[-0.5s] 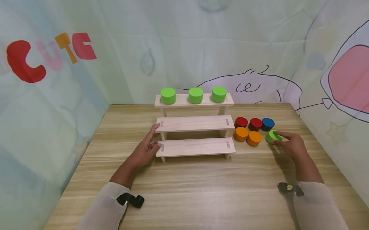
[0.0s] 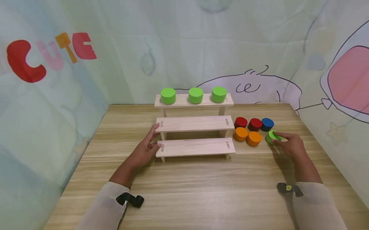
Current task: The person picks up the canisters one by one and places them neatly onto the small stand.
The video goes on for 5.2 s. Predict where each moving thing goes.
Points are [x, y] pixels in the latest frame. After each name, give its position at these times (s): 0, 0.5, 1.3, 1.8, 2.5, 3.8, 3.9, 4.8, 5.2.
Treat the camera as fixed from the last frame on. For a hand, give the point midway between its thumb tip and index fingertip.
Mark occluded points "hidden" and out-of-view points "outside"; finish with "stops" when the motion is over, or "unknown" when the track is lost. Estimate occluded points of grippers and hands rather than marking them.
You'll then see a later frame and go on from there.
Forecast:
green round canister: [273, 137] [275, 135] [280, 124] [275, 121] [258, 117] [198, 111] [194, 112] [172, 118] [170, 120]
right hand: [266, 136] [268, 131] [271, 123] [265, 121] [250, 118] [190, 111] [186, 111] [164, 118] [162, 119]

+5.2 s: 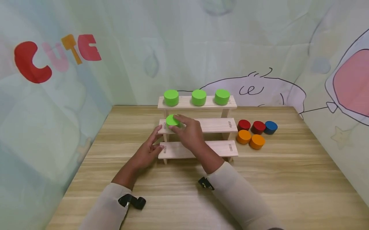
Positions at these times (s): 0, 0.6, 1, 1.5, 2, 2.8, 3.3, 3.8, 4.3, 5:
right hand: [165, 121] [166, 121] [172, 122] [185, 126] [209, 124] [241, 124] [246, 128] [247, 133] [248, 137] [248, 141]

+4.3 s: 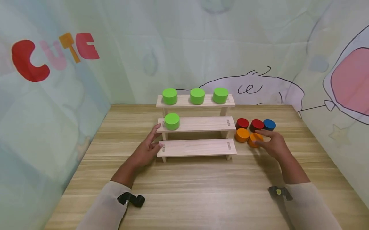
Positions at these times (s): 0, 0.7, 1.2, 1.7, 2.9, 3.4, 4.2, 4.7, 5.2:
orange round canister: [255, 140] [255, 140] [257, 139] [260, 132] [247, 118] [223, 111] [198, 110] [198, 115] [197, 118]
right hand: [246, 136] [246, 139] [248, 137] [251, 130] [238, 116] [214, 110] [189, 109] [188, 114] [188, 117]

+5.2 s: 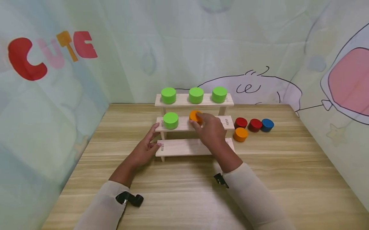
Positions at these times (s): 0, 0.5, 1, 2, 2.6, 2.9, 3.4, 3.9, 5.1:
right hand: [187, 117] [186, 118] [188, 118] [224, 113] [236, 119] [234, 127] [232, 132] [231, 134] [233, 129]

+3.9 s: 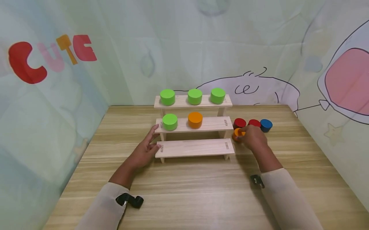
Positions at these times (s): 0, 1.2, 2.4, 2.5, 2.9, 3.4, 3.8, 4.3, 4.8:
orange round canister: [239, 134] [242, 129] [235, 114] [233, 114] [222, 115] [219, 117] stops
right hand: [230, 135] [232, 130] [226, 113] [223, 113] [213, 115] [209, 117] [209, 119] [209, 118] [216, 116]

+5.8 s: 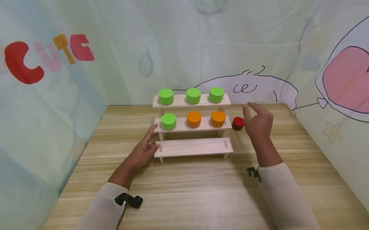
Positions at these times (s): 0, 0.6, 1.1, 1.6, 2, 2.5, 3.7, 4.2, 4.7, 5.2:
red round canister: [238, 123] [238, 123] [238, 123] [237, 123] [237, 122] [237, 122] [240, 109] [242, 104] [224, 106] [199, 117]
right hand: [238, 104] [230, 113] [227, 119] [227, 123] [228, 123] [228, 120] [231, 105] [231, 100] [213, 104] [189, 118]

